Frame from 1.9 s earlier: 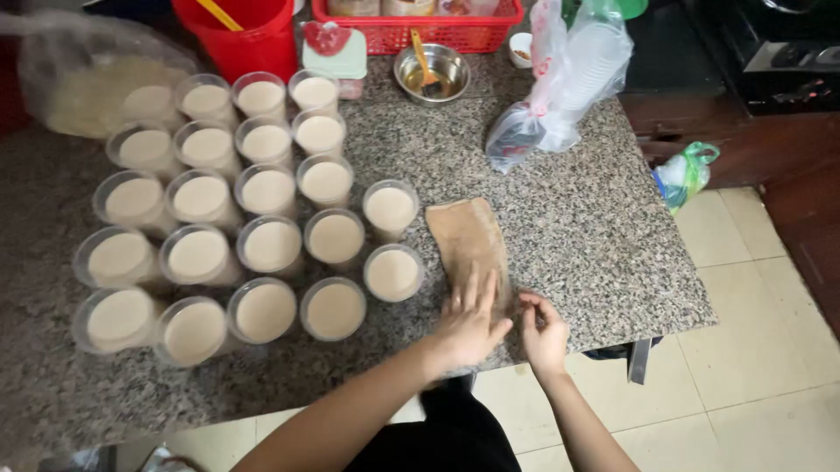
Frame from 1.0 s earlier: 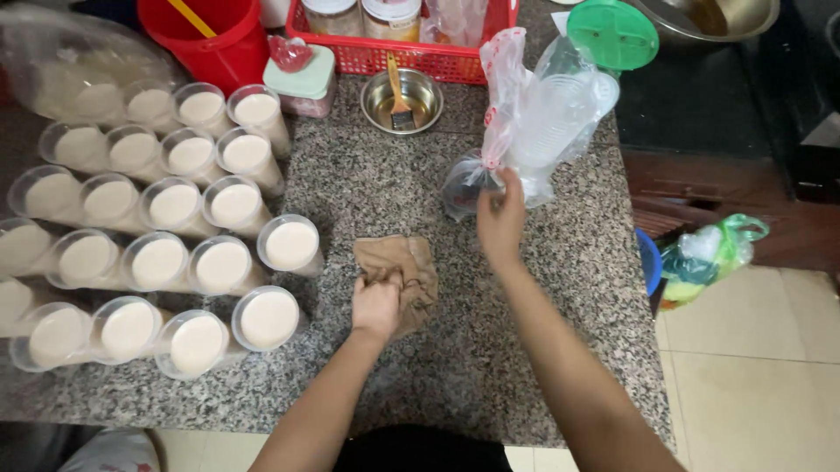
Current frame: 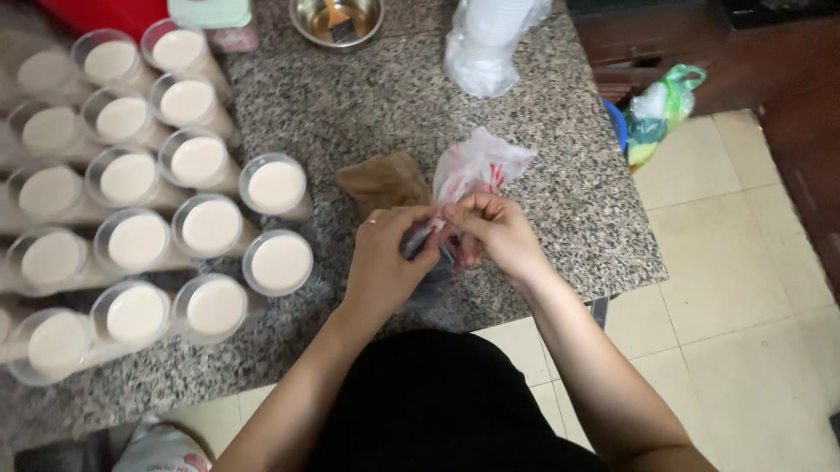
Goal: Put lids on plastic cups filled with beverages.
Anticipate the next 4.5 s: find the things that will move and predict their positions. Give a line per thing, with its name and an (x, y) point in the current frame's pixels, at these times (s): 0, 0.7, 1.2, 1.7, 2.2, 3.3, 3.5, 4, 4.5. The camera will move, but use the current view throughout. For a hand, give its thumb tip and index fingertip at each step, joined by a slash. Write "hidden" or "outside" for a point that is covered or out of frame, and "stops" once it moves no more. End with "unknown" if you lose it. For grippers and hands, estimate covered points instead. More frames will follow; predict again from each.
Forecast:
clear plastic bag with red print: (457, 210) (428, 225) (443, 211) (414, 222) (413, 163) (399, 112) (406, 132) (421, 198) (324, 198)
thin plastic tie strip: hidden (435, 252) (436, 231) (449, 216) (486, 128) hidden hidden (477, 153) (511, 161)
stack of black lids: (428, 256) (405, 274) (426, 279) (417, 282) hidden (421, 210) (434, 225) (445, 227) (400, 247)
left hand: (435, 240)/(432, 211) (392, 257)/(393, 222) (407, 247)/(403, 221) (438, 280)/(426, 239) (430, 178)/(441, 166) (415, 120)/(436, 110) (401, 127)/(424, 124) (410, 183)/(410, 173) (309, 173)/(316, 208)
right hand: (455, 209)/(456, 223) (447, 208)/(423, 223) (467, 209)/(420, 219) (478, 195)/(457, 185) (517, 114)/(519, 93) (501, 149)/(479, 135) (461, 159)/(433, 167) (499, 147)/(483, 151) (544, 174)/(531, 177)

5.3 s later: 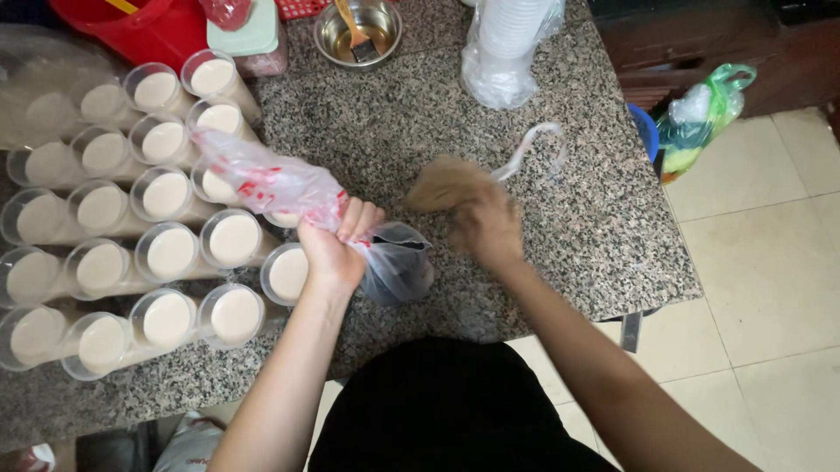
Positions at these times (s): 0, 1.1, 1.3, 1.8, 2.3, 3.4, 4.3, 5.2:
brown cloth: (450, 187) (531, 185) stops
clear plastic bag with red print: (325, 210) (423, 185) (454, 212) (445, 263) (446, 268) (424, 241) (431, 171) (390, 199)
stack of black lids: (398, 266) (425, 245) (430, 257) (438, 285) (438, 285) (458, 252) (475, 214) (314, 324)
left hand: (323, 192)/(330, 227) (436, 250)/(402, 237) (404, 245)/(396, 246) (376, 254)/(386, 247) (384, 260)/(408, 291) (403, 280)/(409, 249) (392, 214)/(442, 209) (263, 298)/(314, 277)
right hand: (466, 227)/(468, 210) (449, 224)/(442, 237) (459, 233)/(451, 227) (498, 226)/(489, 217) (485, 248)/(477, 242) (463, 249)/(459, 217) (445, 258)/(501, 190) (331, 394)/(261, 290)

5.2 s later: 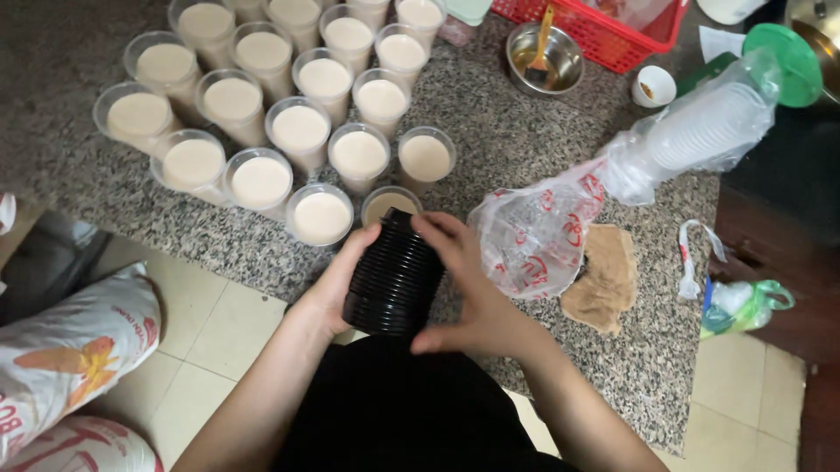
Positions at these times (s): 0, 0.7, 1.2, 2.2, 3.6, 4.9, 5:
stack of black lids: (395, 275) (373, 286) (303, 244) (314, 226) (310, 210) (270, 248) (272, 251)
black cup lid: hidden (436, 207) (420, 148) (422, 150) (518, 58) stops
plastic cup of milk tea: (425, 159) (425, 159) (416, 162) (420, 164) (503, 78) stops
left hand: (374, 225)/(418, 237) (353, 233)/(390, 248) (252, 194)/(334, 198) (269, 169)/(348, 175) (269, 151)/(348, 159) (224, 198)/(300, 204) (232, 202)/(302, 210)
right hand: (412, 348)/(419, 223) (456, 184)/(436, 171) (413, 167)/(419, 118) (408, 177)/(405, 140) (452, 106)/(466, 49) (376, 232)/(377, 179) (376, 233)/(373, 182)

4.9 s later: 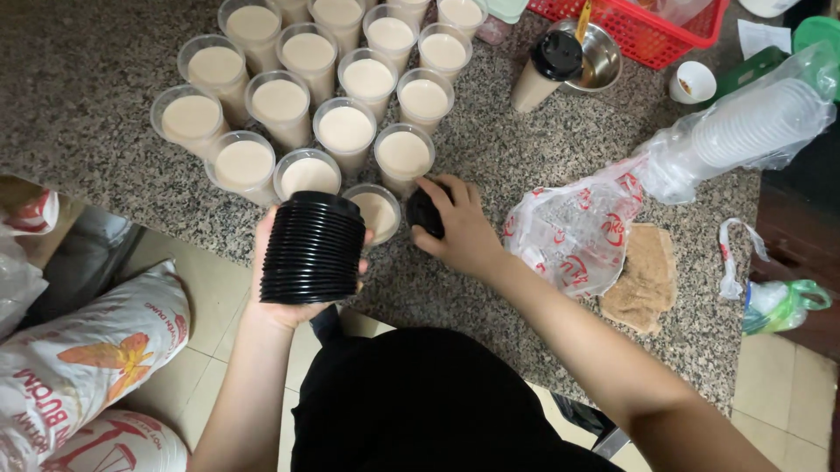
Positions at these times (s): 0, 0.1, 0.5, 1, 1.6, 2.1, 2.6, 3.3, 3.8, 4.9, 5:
clear plastic bag with red print: (572, 236) (572, 236) (572, 236) (572, 236) (572, 236) (572, 236) (631, 223) (609, 229) stops
stack of black lids: (314, 250) (316, 254) (328, 243) (342, 232) (355, 232) (366, 232) (394, 243) (396, 263) (256, 253) (269, 270) (269, 268)
black cup lid: (429, 210) (430, 211) (434, 215) (452, 206) (533, 104) (544, 99) stops
black cup lid: hidden hidden hidden hidden hidden hidden hidden hidden (380, 205) (360, 214) (361, 212)
plastic cup of milk tea: (425, 220) (426, 222) (430, 226) (445, 216) (516, 128) (524, 121) stops
plastic cup of milk tea: (373, 214) (373, 214) (373, 214) (373, 214) (373, 214) (373, 214) (373, 214) (373, 214) (373, 214) (358, 226) (359, 223)
left hand: (275, 202)/(351, 208) (282, 205)/(352, 214) (295, 193)/(365, 205) (312, 177)/(383, 194) (323, 180)/(395, 196) (335, 178)/(407, 199) (378, 186)/(439, 212) (383, 201)/(434, 231) (207, 208)/(292, 210) (222, 231)/(296, 224) (221, 231)/(298, 223)
right hand: (416, 235)/(420, 181) (417, 236)/(416, 185) (415, 241)/(411, 200) (432, 234)/(427, 186) (518, 132)/(510, 92) (509, 170)/(512, 141) (573, 277)/(570, 265) (428, 220)/(404, 198) (366, 224)/(378, 171) (345, 239)/(341, 197) (345, 237)/(342, 196)

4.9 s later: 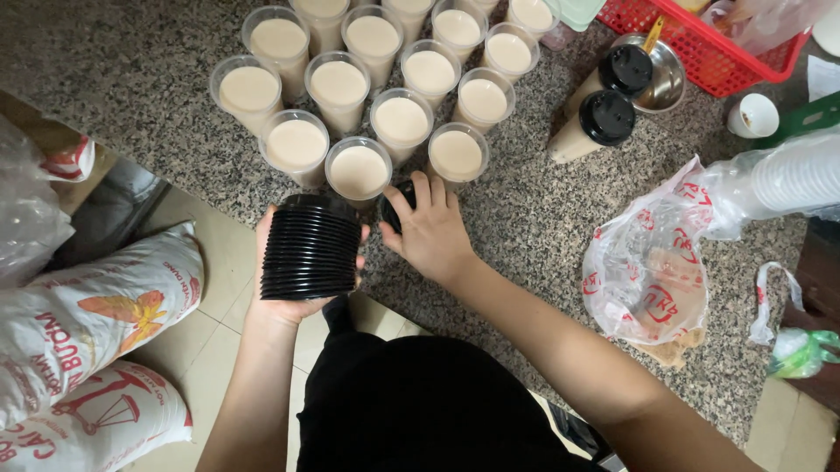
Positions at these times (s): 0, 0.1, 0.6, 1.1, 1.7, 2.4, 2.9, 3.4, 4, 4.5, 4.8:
stack of black lids: (311, 249) (312, 247) (320, 248) (320, 240) (383, 239) (391, 242) (404, 242) (409, 258) (378, 245) (371, 237) (377, 234)
black cup lid: (404, 206) (405, 203) (402, 207) (439, 239) (558, 195) (581, 161) stops
plastic cup of milk tea: (398, 216) (399, 214) (400, 218) (437, 249) (539, 211) (553, 182) stops
plastic cup of milk tea: (457, 155) (457, 155) (457, 155) (457, 155) (457, 155) (457, 155) (457, 155) (457, 155) (457, 155) (439, 163) (440, 163)
left hand: (270, 204)/(344, 207) (270, 204)/(346, 206) (279, 201)/(357, 209) (282, 192)/(365, 202) (358, 183)/(424, 210) (368, 187)/(435, 216) (388, 184)/(442, 208) (395, 198)/(445, 226) (358, 186)/(415, 210) (343, 184)/(402, 204) (351, 181)/(408, 200)
right hand: (385, 228)/(389, 185) (385, 226)/(390, 185) (380, 230)/(394, 182) (421, 265)/(423, 225) (544, 232)/(533, 190) (542, 200)/(558, 144) (483, 191)/(472, 170) (444, 216)/(425, 196) (446, 173)/(448, 127) (438, 162)/(440, 116) (441, 170)/(437, 120)

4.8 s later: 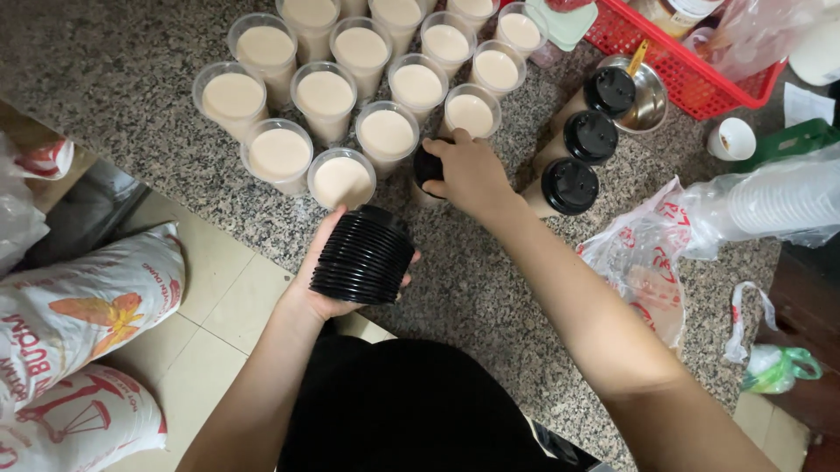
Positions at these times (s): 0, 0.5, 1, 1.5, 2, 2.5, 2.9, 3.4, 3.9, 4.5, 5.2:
stack of black lids: (364, 256) (360, 251) (378, 265) (400, 270) (415, 293) (385, 254) (330, 228) (279, 201) (254, 196) (285, 231) (415, 318)
black cup lid: (437, 165) (451, 180) (514, 238) (527, 239) (535, 245) stops
black cup lid: hidden hidden hidden hidden hidden (454, 191) (465, 108) (464, 111) (473, 136) (456, 175) (509, 329)
plastic cup of milk tea: (429, 182) (443, 197) (495, 248) (506, 249) stops
plastic cup of milk tea: (470, 114) (470, 114) (470, 114) (470, 114) (470, 114) (470, 114) (451, 126) (449, 130) (455, 150) (444, 191) (494, 335)
left hand: (339, 202)/(396, 223) (337, 196)/(397, 220) (361, 209)/(421, 240) (391, 214)/(445, 249) (417, 232)/(457, 254) (377, 197)/(426, 224) (316, 170)/(380, 207) (272, 145)/(332, 183) (254, 140)/(311, 186) (286, 170)/(347, 218) (424, 258)/(472, 320)
right hand: (430, 191)/(427, 142) (453, 201)/(444, 156) (522, 268)/(506, 223) (537, 273)/(517, 228) (445, 279)/(431, 238) (456, 219)/(437, 175) (459, 139)/(462, 76) (464, 144)/(462, 84) (461, 163)/(459, 112) (447, 199)/(448, 154) (497, 362)/(490, 319)

